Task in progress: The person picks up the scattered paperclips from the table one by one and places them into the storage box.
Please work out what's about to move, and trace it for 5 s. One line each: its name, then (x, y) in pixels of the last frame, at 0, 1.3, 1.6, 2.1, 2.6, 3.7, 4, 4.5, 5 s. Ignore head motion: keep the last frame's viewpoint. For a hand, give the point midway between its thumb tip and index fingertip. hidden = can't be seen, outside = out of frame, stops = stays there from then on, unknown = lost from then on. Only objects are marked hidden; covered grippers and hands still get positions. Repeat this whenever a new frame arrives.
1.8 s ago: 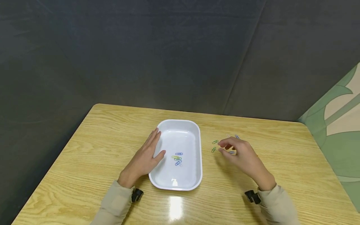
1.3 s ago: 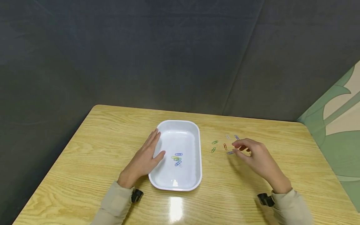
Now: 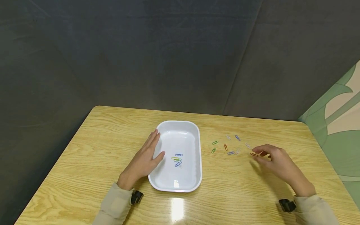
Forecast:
red paperclip: (254, 154) (254, 154) (254, 156) (254, 155) (253, 156) (251, 154) (245, 153) (240, 152) (231, 149)
right hand: (256, 155) (257, 158) (258, 159) (259, 158) (258, 158) (255, 157) (251, 155) (246, 154) (234, 151)

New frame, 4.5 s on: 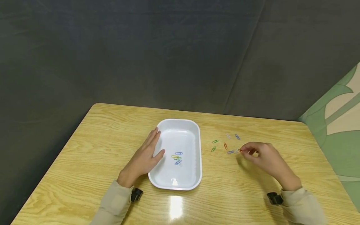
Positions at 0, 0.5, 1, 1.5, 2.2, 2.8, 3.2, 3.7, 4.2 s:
red paperclip: (240, 151) (231, 148) (219, 146) (208, 146) (193, 146) (184, 148) (179, 150) (176, 152) (178, 155)
right hand: (246, 153) (234, 150) (223, 148) (212, 148) (198, 148) (189, 150) (184, 151) (179, 153) (181, 156)

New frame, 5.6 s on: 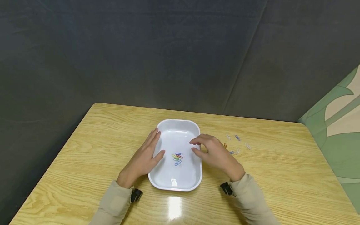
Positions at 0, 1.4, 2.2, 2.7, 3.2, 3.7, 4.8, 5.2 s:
right hand: (195, 147) (220, 144) (238, 146) (246, 145) (251, 144) (251, 145) (251, 148) (251, 150)

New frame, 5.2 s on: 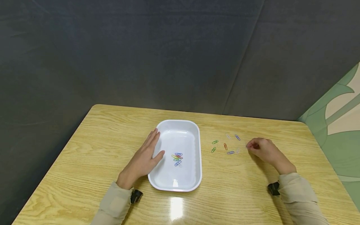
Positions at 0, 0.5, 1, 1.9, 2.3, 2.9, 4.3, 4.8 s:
white paperclip: (247, 148) (246, 147) (243, 146) (232, 145) (228, 145) (219, 145) (189, 146) (182, 148)
right hand: (252, 150) (252, 150) (248, 147) (237, 147) (233, 147) (224, 147) (195, 148) (189, 150)

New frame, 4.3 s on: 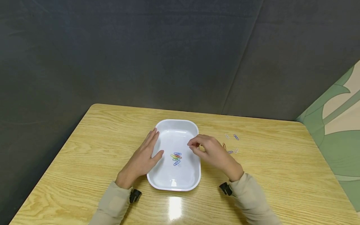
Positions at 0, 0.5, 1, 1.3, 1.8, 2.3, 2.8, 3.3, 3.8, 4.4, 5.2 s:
white paperclip: (188, 146) (181, 148) (176, 151) (173, 154) (173, 157) (172, 157) hidden hidden hidden hidden hidden
right hand: (194, 147) (187, 150) (181, 154) (179, 156) (177, 158) (177, 158) (178, 156) (183, 151) (199, 146) (216, 147) (232, 150)

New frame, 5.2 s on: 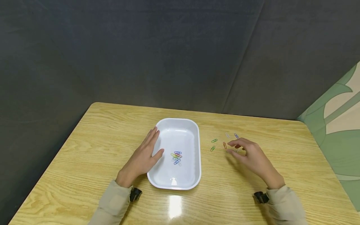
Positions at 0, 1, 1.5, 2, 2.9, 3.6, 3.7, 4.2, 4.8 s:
white paperclip: (237, 150) (237, 150) (237, 150) (237, 150) (236, 152) (235, 153) (235, 152) (235, 149) (229, 147)
right hand: (233, 149) (243, 151) (240, 151) (239, 152) (240, 154) (240, 155) (241, 154) (240, 151) (234, 148)

